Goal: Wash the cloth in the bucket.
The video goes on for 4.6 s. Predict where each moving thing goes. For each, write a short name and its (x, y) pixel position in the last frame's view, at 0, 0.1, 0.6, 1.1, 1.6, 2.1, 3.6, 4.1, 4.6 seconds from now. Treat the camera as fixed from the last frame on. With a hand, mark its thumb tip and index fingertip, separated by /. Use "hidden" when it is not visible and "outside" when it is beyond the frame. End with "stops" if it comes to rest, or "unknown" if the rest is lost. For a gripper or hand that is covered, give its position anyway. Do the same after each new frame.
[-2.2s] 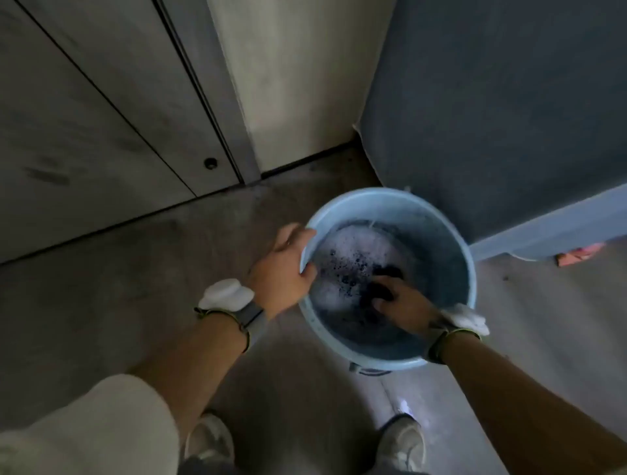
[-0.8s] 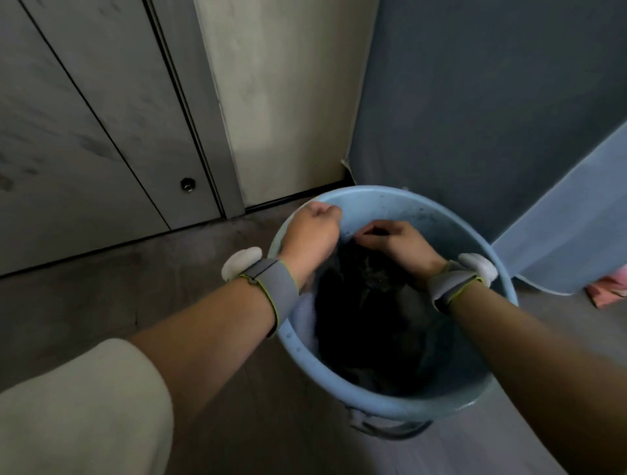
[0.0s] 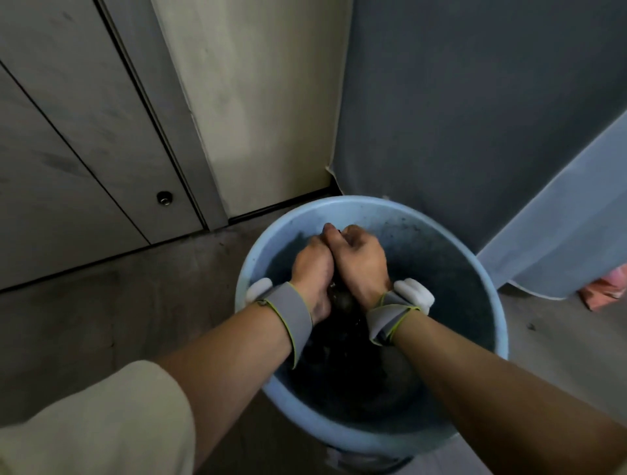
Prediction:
dark grey cloth: (341, 299) (340, 298) (338, 298) (323, 327) (370, 236) (362, 254) (359, 246) (341, 242) (338, 245)
left hand: (326, 236)/(350, 242) (327, 241)/(349, 248) (325, 272)/(315, 288) (318, 263)/(324, 268) (358, 277)/(360, 222) (356, 248)/(371, 228) (358, 256)/(363, 231) (325, 210)/(320, 224) (316, 232)/(318, 240)
right hand: (326, 225)/(333, 249) (331, 229)/(328, 247) (360, 270)/(362, 264) (338, 338)/(331, 330) (375, 195)/(352, 203) (383, 251)/(359, 269) (364, 220)/(344, 230) (340, 225)/(330, 240) (338, 223)/(339, 234)

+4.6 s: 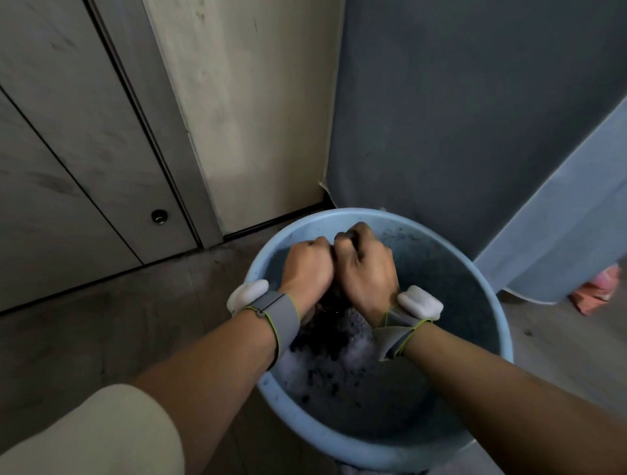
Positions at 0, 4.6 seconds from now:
dark grey cloth: (338, 257) (326, 276)
left hand: (315, 245)/(318, 253) (346, 262)/(354, 263)
right hand: (339, 234)/(340, 246) (344, 310)/(344, 327)

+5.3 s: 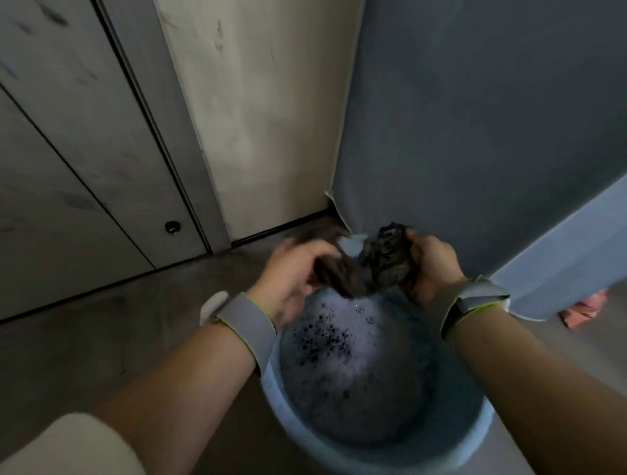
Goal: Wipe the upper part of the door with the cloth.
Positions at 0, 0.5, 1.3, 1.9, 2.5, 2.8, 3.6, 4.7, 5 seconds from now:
dark grey cloth: (364, 266) outside hidden hidden hidden hidden hidden hidden hidden
right hand: (401, 233)/(391, 234) outside unknown

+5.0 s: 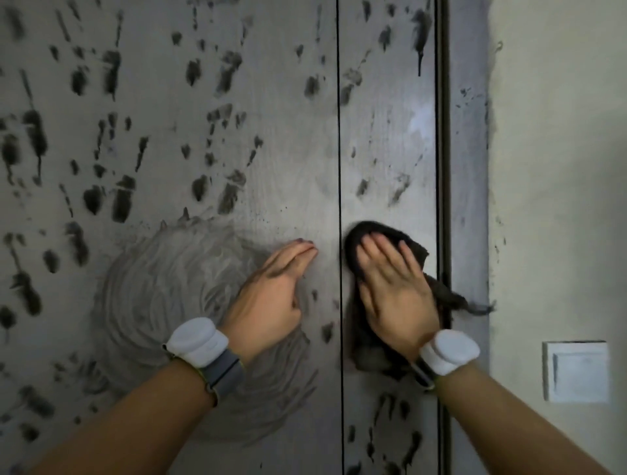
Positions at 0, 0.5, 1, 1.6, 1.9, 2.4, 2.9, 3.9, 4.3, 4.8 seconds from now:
dark grey cloth: (384, 289) (352, 362) (396, 289) (376, 212) (408, 160) (393, 124) (343, 124) (392, 100) (404, 50) (386, 43)
left hand: (288, 291)/(314, 242) (276, 310)/(304, 264) (301, 240)/(319, 198) (293, 185)/(308, 154) (300, 176)/(310, 151) (263, 140)/(277, 99) (277, 128)/(285, 100) (308, 91)/(312, 75) (315, 92)/(312, 78) (324, 86)/(306, 66)
right hand: (365, 280)/(359, 243) (337, 356)/(316, 319) (392, 261)/(383, 222) (352, 188)/(355, 147) (395, 138)/(407, 101) (375, 98)/(390, 52) (324, 90)/(321, 40) (379, 49)/(385, 2) outside outside

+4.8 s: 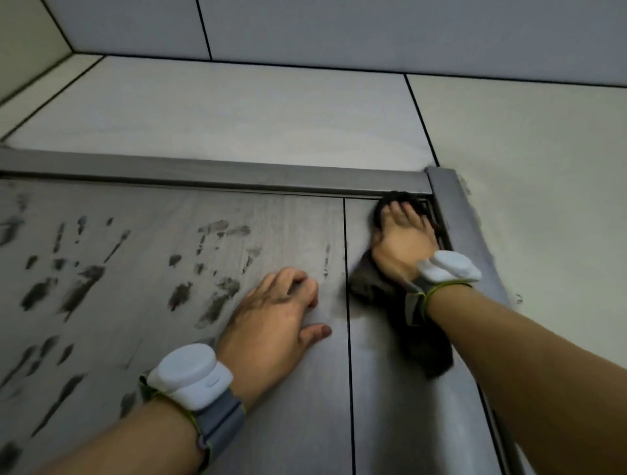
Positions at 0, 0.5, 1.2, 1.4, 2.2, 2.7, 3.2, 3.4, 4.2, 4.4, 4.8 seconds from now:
dark grey cloth: (394, 279) (402, 309) (398, 305) (336, 341) (286, 286) (258, 285) (236, 313) (249, 338) (215, 404) (243, 387) (192, 400)
left hand: (332, 328)/(313, 305) (333, 325)/(310, 303) (300, 322)/(303, 280) (286, 324)/(281, 279) (141, 295)/(163, 256) (145, 295)/(168, 262) (147, 298)/(163, 274) (143, 302)/(159, 285) (106, 342)/(152, 294) (92, 356)/(140, 305) (79, 366)/(130, 314)
right hand: (378, 225)/(383, 197) (370, 258)/(361, 224) (372, 253)/(369, 219) (308, 292)/(304, 248) (271, 226)/(281, 202) (239, 223)/(245, 201) (208, 256)/(208, 222) (220, 281)/(203, 247) (196, 334)/(187, 286) (220, 316)/(213, 283) (180, 323)/(178, 291)

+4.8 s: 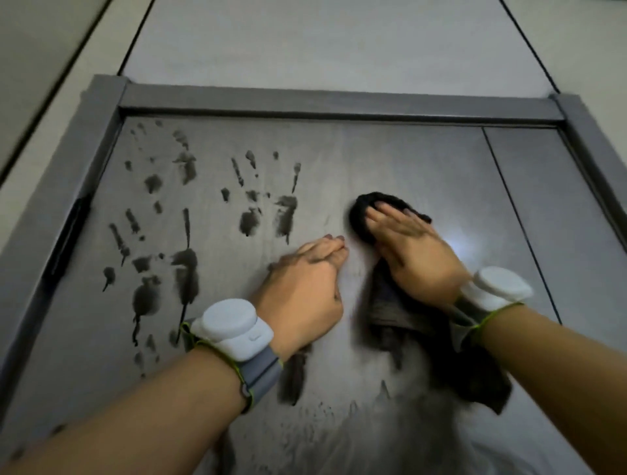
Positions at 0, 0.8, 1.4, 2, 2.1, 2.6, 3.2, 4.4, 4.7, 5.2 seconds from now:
dark grey cloth: (411, 299) (424, 334) (446, 368) (379, 291) (377, 283) (314, 232) (281, 208) (277, 242) (179, 224) (177, 181)
left hand: (330, 274)/(352, 232) (341, 300)/(359, 264) (324, 327)/(341, 281) (236, 275)/(251, 235) (224, 271)/(242, 231) (171, 238)/(190, 200) (174, 228)/(192, 198) (114, 231)/(143, 198) (93, 218)/(122, 196) (82, 211)/(118, 200)
right hand: (384, 240)/(370, 214) (405, 290)/(379, 247) (428, 328)/(383, 288) (344, 239)/(321, 208) (351, 220)/(337, 191) (288, 184)/(276, 159) (259, 167)/(258, 140) (261, 193)/(249, 154) (144, 178)/(132, 147) (147, 136)/(128, 108)

